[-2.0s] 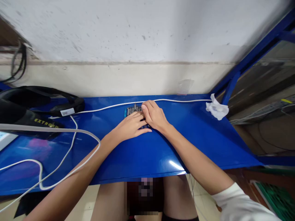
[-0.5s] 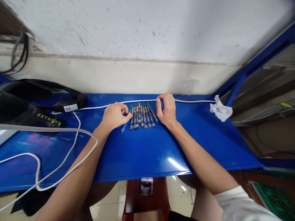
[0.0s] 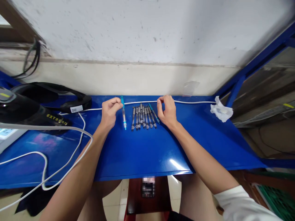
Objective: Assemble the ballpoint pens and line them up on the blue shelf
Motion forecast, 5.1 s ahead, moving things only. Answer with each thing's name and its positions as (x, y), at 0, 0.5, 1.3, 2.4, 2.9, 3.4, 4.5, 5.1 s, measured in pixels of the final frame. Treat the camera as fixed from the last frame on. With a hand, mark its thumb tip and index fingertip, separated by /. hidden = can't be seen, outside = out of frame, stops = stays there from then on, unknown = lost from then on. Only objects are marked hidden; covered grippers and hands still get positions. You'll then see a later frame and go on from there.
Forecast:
teal and clear ballpoint pen: (124, 113) (139, 105) (163, 101) (144, 101) (150, 100) (159, 101) stops
left hand: (123, 104)/(120, 108) (138, 105)/(136, 105) (152, 90)/(154, 92) (151, 98)/(145, 101) (153, 100)/(150, 98) (155, 102)/(152, 99) stops
right hand: (160, 102)/(158, 103) (151, 111)/(149, 108) (157, 104)/(157, 110) (151, 107)/(153, 106) (152, 106)/(153, 106) (156, 106)/(153, 105) (155, 106)/(155, 107) (156, 106)/(156, 107)

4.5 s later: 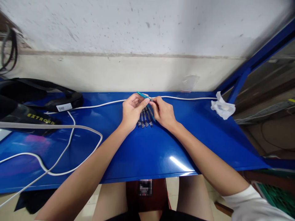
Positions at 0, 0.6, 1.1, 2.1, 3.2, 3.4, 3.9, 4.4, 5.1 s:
teal and clear ballpoint pen: (148, 98) (148, 98) (147, 100) (137, 95) (135, 95) (136, 95) (136, 95) (145, 98) (146, 98)
left hand: (151, 100)/(147, 97) (152, 100)/(148, 97) (151, 101)/(149, 94) (140, 91)/(138, 93) (133, 88)/(132, 91) (136, 89)/(135, 92) (134, 88)/(133, 91) (148, 95)/(147, 95) (148, 97)/(147, 97)

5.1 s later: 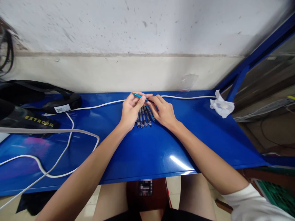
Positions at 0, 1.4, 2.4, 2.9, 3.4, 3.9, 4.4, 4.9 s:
teal and clear ballpoint pen: (144, 98) (144, 99) (141, 97) (142, 98) (143, 99) (143, 100) (136, 95) (136, 93)
left hand: (147, 96)/(145, 96) (150, 100)/(145, 96) (147, 98)/(144, 94) (148, 99)/(146, 96) (149, 101)/(148, 98) (149, 101)/(147, 99) (134, 91)/(134, 92) (134, 90)/(133, 90)
right hand: (148, 104)/(146, 101) (148, 104)/(146, 103) (148, 104)/(145, 102) (149, 104)/(144, 100) (149, 105)/(146, 100) (148, 106)/(144, 101) (151, 100)/(145, 96) (155, 98)/(149, 94)

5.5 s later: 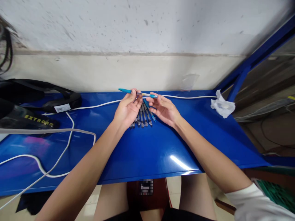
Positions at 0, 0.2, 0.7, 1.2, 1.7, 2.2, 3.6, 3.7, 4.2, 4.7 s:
teal and clear ballpoint pen: (138, 93) (138, 93) (138, 95) (143, 96) (143, 97) (145, 97) (142, 95) (142, 94) (141, 95) (135, 93)
left hand: (136, 90)/(135, 91) (136, 90)/(135, 90) (140, 93)/(138, 92) (146, 94)/(145, 95) (145, 94)/(147, 95) (148, 95)/(150, 96) (143, 94)/(144, 93) (143, 94)/(144, 94) (142, 93)/(141, 98) (135, 90)/(136, 93)
right hand: (156, 96)/(151, 95) (158, 93)/(151, 96) (151, 100)/(148, 99) (147, 102)/(147, 103) (148, 102)/(150, 105) (151, 101)/(148, 108) (151, 101)/(148, 99) (151, 101)/(148, 100) (150, 102)/(146, 101) (150, 102)/(148, 103)

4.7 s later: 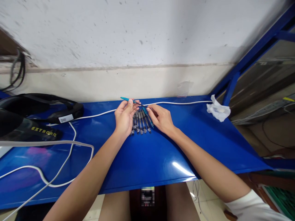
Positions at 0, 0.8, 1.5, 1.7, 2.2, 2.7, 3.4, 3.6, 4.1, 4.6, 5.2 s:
teal and clear ballpoint pen: (134, 102) (128, 100) (143, 104) (146, 106) stops
left hand: (133, 99)/(134, 102) (129, 98)/(130, 98) (144, 104)/(144, 104) (146, 106)/(147, 106) stops

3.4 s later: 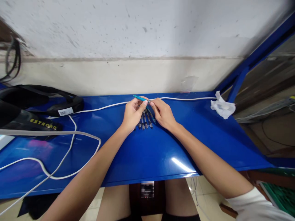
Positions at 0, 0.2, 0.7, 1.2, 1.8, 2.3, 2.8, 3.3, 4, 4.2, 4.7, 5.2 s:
teal and clear ballpoint pen: (146, 101) (146, 101) (146, 100) (146, 100) (147, 101) (148, 101) (148, 101) (147, 101) (146, 101) (144, 99) (140, 98) (139, 98)
left hand: (149, 101)/(148, 100) (149, 101)/(148, 100) (149, 101)/(148, 100) (149, 101)/(148, 100) (149, 101)/(149, 100) (150, 102)/(149, 100) (150, 102)/(149, 100) (149, 102)/(148, 100) (149, 100)/(149, 100) (146, 99)/(146, 98) (141, 95)/(141, 99) (137, 94)/(138, 97)

